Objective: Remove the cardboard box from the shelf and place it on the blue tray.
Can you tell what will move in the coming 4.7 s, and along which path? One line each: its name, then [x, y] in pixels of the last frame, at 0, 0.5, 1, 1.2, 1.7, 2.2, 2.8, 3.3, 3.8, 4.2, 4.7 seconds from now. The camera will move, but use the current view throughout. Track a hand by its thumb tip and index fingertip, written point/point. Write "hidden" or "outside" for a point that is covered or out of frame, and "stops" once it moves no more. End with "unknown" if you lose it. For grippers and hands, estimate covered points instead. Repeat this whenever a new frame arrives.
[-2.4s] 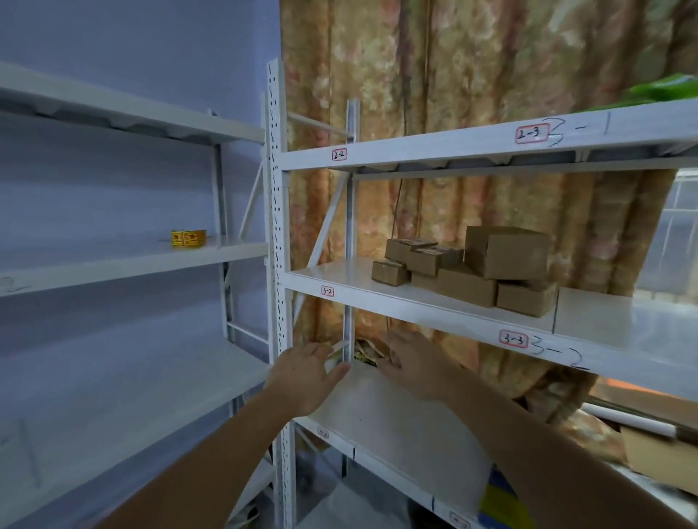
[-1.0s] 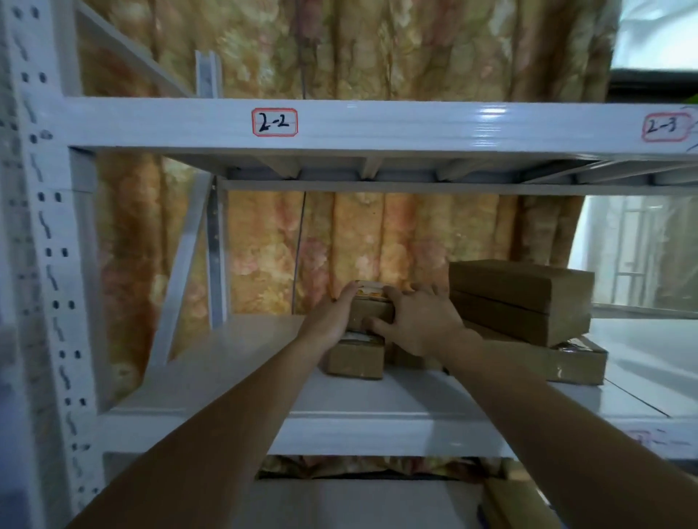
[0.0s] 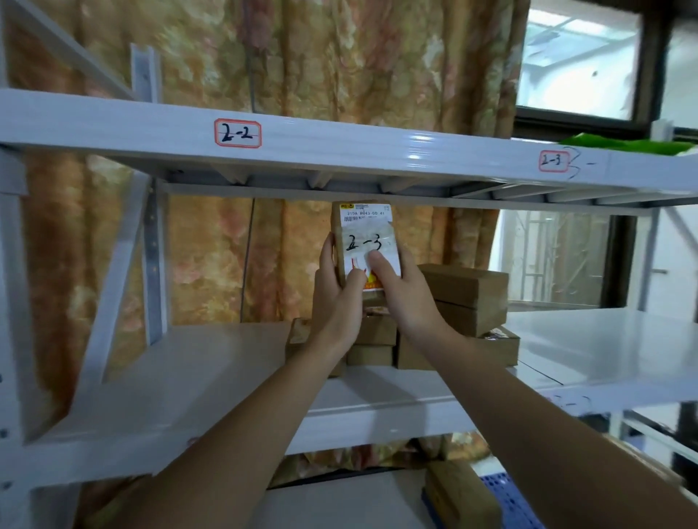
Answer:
small cardboard box with white label marked 2-3: [366, 247] [455, 325] [678, 497] outside outside outside outside [689, 461] [646, 441] [637, 446] [635, 447]
left hand: [364, 266]/[349, 228] [449, 335]/[423, 295] outside/[638, 454] outside outside outside/[610, 508] outside/[684, 486] [690, 466]/[652, 446] [631, 430]/[629, 447] [621, 434]/[599, 431] [622, 436]/[599, 435]
right hand: [370, 253]/[372, 239] [465, 337]/[470, 305] outside outside outside outside/[653, 528] outside [696, 465]/[680, 456] [651, 431]/[642, 434] [640, 436]/[632, 429] [640, 440]/[628, 432]

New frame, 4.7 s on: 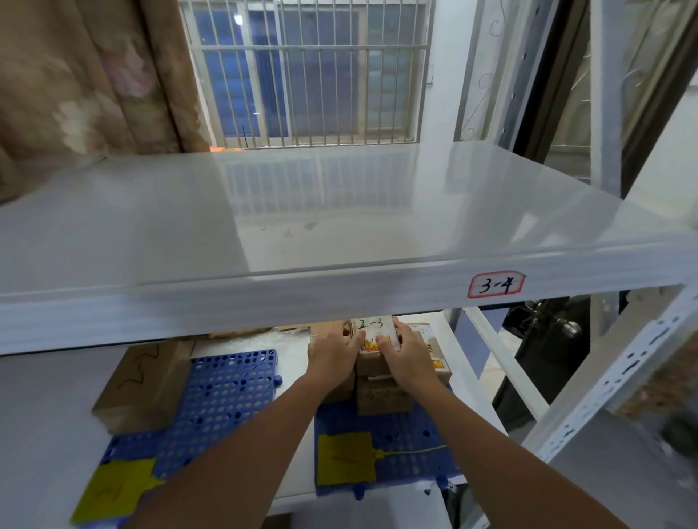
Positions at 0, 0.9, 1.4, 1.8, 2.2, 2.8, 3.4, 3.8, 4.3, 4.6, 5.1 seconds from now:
left hand: [362, 327]/[352, 322] [261, 415]/[252, 373] [42, 522]/[48, 453] outside unknown
right hand: [378, 335]/[390, 320] [300, 410]/[316, 359] [109, 495]/[148, 412] outside outside unknown

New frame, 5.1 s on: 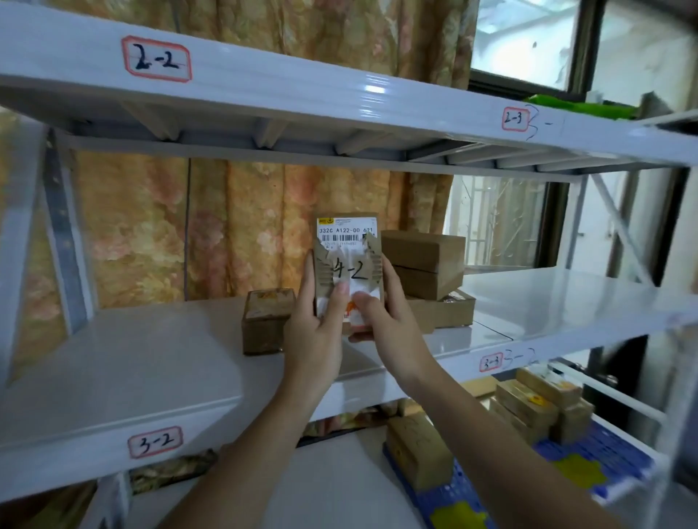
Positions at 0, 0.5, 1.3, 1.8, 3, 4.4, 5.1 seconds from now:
small cardboard box with torn label marked 4-2: [349, 270] [469, 353] [632, 485] [580, 448] [454, 418] [432, 426] [437, 418]
left hand: [342, 280]/[316, 246] [467, 374]/[424, 325] [660, 502]/[584, 450] [587, 454]/[544, 423] [459, 415]/[431, 405] [424, 416]/[401, 423] [480, 464]/[438, 442]
right hand: [356, 291]/[373, 252] [476, 366]/[487, 323] [645, 498]/[649, 456] [585, 454]/[584, 433] [458, 423]/[453, 410] [441, 420]/[440, 403] [498, 463]/[471, 427]

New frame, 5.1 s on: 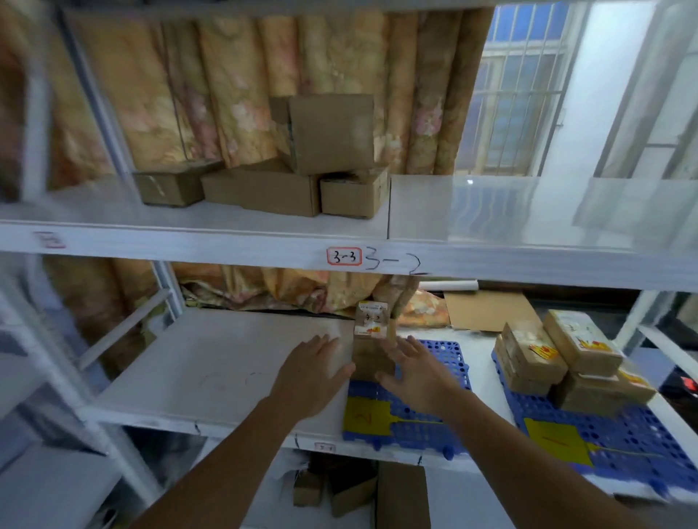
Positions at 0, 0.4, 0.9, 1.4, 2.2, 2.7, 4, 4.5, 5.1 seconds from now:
small taped cardboard box with white and yellow label: [174, 182] [174, 182] [174, 182] [174, 182] [169, 184] [155, 170] [377, 288] [555, 449] [588, 389]
left hand: [350, 362]/[334, 333] [276, 365]/[259, 328] [63, 316]/[76, 292] [55, 235]/[64, 217] [156, 153]/[179, 185] [143, 158]/[156, 176] [350, 286]/[374, 269] [539, 455]/[544, 423] [581, 383]/[584, 373]
right hand: [376, 370]/[383, 334] [304, 362]/[312, 316] [101, 317]/[115, 267] [75, 225]/[95, 188] [147, 148]/[188, 134] [146, 159]/[165, 168] [366, 317]/[387, 273] [556, 485]/[598, 447] [586, 394]/[595, 381]

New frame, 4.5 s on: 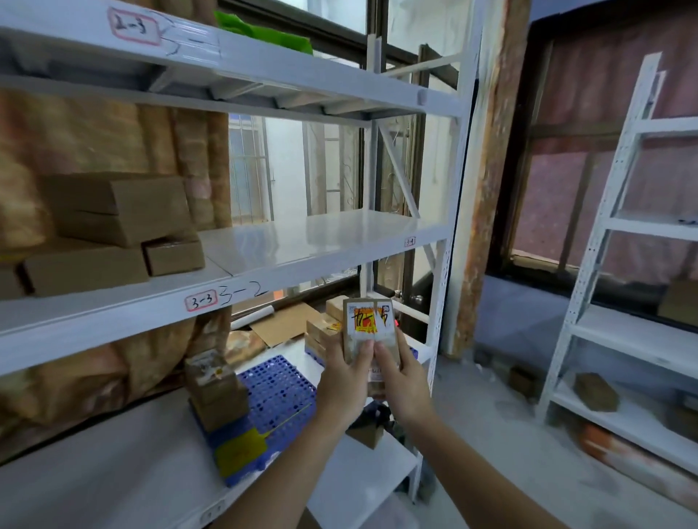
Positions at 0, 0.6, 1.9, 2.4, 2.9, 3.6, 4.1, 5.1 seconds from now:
small taped cardboard box with white and yellow label: [371, 336] [366, 320] [345, 302] [338, 306] [337, 314] [341, 315] [341, 311] [337, 312]
left hand: [369, 335]/[363, 329] [363, 318]/[361, 314] [345, 300]/[335, 306] [326, 294]/[327, 307] [326, 306]/[318, 317] [326, 311]/[325, 321] [329, 304]/[317, 314] [313, 341]/[282, 330]
right hand: [378, 343]/[382, 323] [367, 320]/[367, 314] [348, 296]/[346, 297] [336, 293]/[339, 295] [340, 319]/[335, 307] [343, 316]/[339, 312] [348, 308]/[339, 300] [326, 330]/[314, 314]

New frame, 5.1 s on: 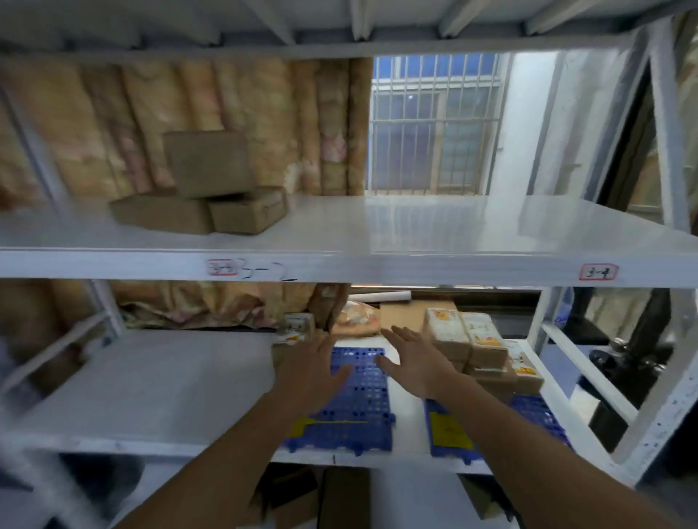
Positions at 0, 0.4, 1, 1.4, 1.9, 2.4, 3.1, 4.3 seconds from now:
small cardboard box with yellow fragile sticker: [128, 209] [128, 209] [128, 209] [128, 209] [128, 209] [104, 193] [55, 162] [114, 258]
left hand: [350, 359]/[332, 329] [183, 377]/[175, 340] [55, 287]/[43, 262] [54, 223]/[50, 204] [92, 182]/[103, 190] [112, 192]/[131, 221] [76, 176]/[78, 167] [112, 267]/[127, 219]
right hand: [377, 354]/[384, 325] [197, 371]/[214, 326] [47, 277]/[49, 239] [60, 228]/[63, 202] [79, 189]/[91, 170] [104, 194]/[133, 185] [71, 176]/[94, 166] [107, 283]/[139, 248]

